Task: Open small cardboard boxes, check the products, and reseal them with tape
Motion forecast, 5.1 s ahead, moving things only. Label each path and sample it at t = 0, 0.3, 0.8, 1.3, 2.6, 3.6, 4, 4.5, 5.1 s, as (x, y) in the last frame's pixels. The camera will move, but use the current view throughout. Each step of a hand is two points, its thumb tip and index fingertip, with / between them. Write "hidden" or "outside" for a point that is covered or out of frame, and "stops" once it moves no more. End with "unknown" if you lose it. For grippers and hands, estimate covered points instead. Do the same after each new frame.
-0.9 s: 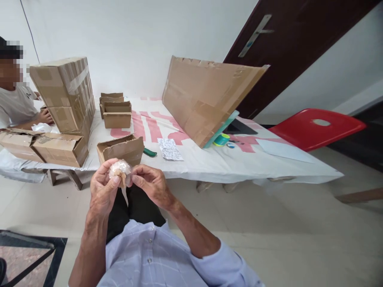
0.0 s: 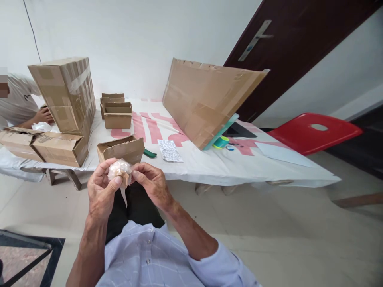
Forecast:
crumpled ball of tape: (120, 172) (121, 172) (123, 169) (121, 170) (119, 164) (133, 175) (136, 176) (135, 174) (142, 174)
left hand: (122, 178)/(115, 162) (123, 176)/(116, 161) (125, 172)/(125, 160) (129, 175)/(125, 159) (123, 169)/(126, 154) (139, 182)/(142, 162) (149, 194)/(137, 157) (140, 179)/(140, 164) (146, 180)/(145, 166)
right hand: (131, 172)/(130, 177) (132, 172)/(133, 177) (131, 169)/(133, 177) (133, 172)/(133, 180) (131, 173)/(125, 174) (140, 178)/(140, 176) (142, 177)/(142, 178) (140, 177)/(141, 177) (147, 177)/(147, 177)

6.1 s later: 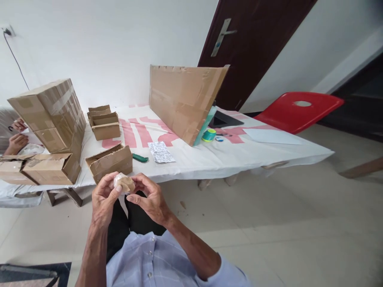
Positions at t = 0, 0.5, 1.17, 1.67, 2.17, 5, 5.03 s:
crumpled ball of tape: (124, 184) (126, 188) (146, 179) (187, 148) hidden hidden hidden
left hand: (121, 186)/(118, 175) (125, 189)/(124, 173) (137, 184)/(131, 167) (125, 188)/(124, 181) (94, 179)/(86, 173) (102, 176)/(92, 154) (102, 176)/(92, 154)
right hand: (125, 196)/(128, 183) (128, 193)/(129, 189) (154, 178)/(153, 179) (188, 142)/(189, 147) unknown

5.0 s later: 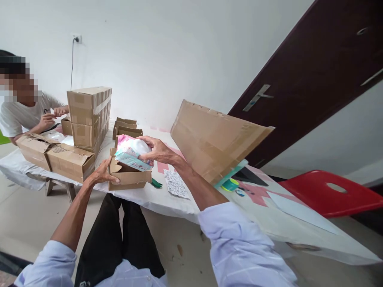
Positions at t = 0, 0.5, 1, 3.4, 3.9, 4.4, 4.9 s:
small open cardboard box: (130, 174) (131, 182) (131, 182) (136, 166) (129, 149) (127, 142) hidden
pack of wet wipes: (133, 153) (134, 164) (130, 156) (129, 143) hidden hidden hidden
green utility knife: (156, 183) (156, 183) hidden hidden (148, 171) (151, 177) (152, 175)
left hand: (118, 182)/(114, 157) (130, 172)/(125, 146) (121, 150)/(119, 143) (115, 137)/(115, 140) (130, 163)/(128, 167) (130, 153)/(127, 159) unknown
right hand: (140, 158)/(134, 141) (142, 162)/(136, 141) (152, 160)/(142, 156) (153, 166)/(158, 172) (148, 160)/(146, 162) (156, 182)/(155, 177) (156, 181)/(155, 176)

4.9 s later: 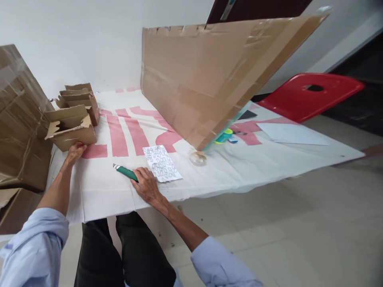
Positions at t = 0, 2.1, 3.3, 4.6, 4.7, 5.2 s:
green utility knife: (126, 172) (131, 209) (124, 185) hidden hidden (131, 185)
small cardboard box with torn flap: hidden (73, 228) (74, 248) (73, 255) (71, 258) (69, 254)
right hand: (133, 178)/(131, 173) (98, 224)/(98, 193) (122, 187)/(124, 186) (73, 239)/(79, 239) (70, 239)/(76, 239) (66, 238)/(73, 240)

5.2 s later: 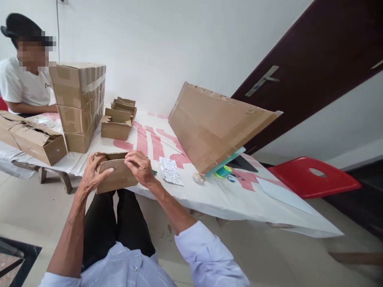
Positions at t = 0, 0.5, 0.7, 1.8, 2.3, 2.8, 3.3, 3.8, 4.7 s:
crumpled ball of tape: (199, 179) (199, 179) (199, 179) (199, 179) (201, 172) (200, 172) (200, 172) (196, 175) (191, 182)
small cardboard box with torn flap: (116, 173) (117, 167) (117, 165) (114, 163) (115, 163) (113, 163) (114, 163) (119, 167) (117, 172)
strip of clear tape: (126, 160) (144, 164) (186, 167) (200, 170) hidden hidden hidden hidden hidden
left hand: (111, 169)/(107, 158) (107, 159)/(103, 157) (107, 158)/(101, 155) (105, 154)/(98, 150) (107, 154)/(100, 150) (105, 154)/(97, 150) (104, 155)/(98, 151) (108, 160)/(104, 157) (107, 189)/(98, 160)
right hand: (125, 159)/(125, 164) (145, 162)/(144, 164) (186, 164)/(184, 166) (201, 169)/(202, 170) (202, 171)/(205, 168) (201, 170)/(198, 169) (201, 171)/(197, 171) (193, 176)/(195, 173) (127, 179)/(124, 177)

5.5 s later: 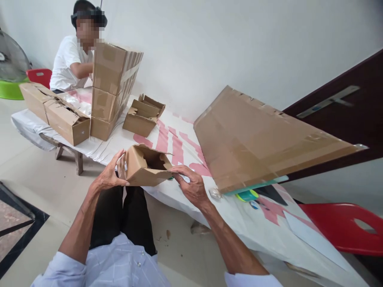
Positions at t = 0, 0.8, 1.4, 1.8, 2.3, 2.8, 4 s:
small cardboard box with torn flap: (147, 167) (143, 162) (148, 164) (150, 165) (153, 166) stops
left hand: (131, 186)/(123, 149) (130, 183)/(127, 151) (140, 188)/(138, 153) (142, 189)/(141, 154) (144, 188)/(143, 156) stops
right hand: (172, 172)/(170, 173) (171, 169)/(164, 167) (145, 166)/(143, 168) (148, 166)/(146, 170) (149, 166)/(147, 170) (151, 164)/(150, 169) (153, 165)/(150, 171)

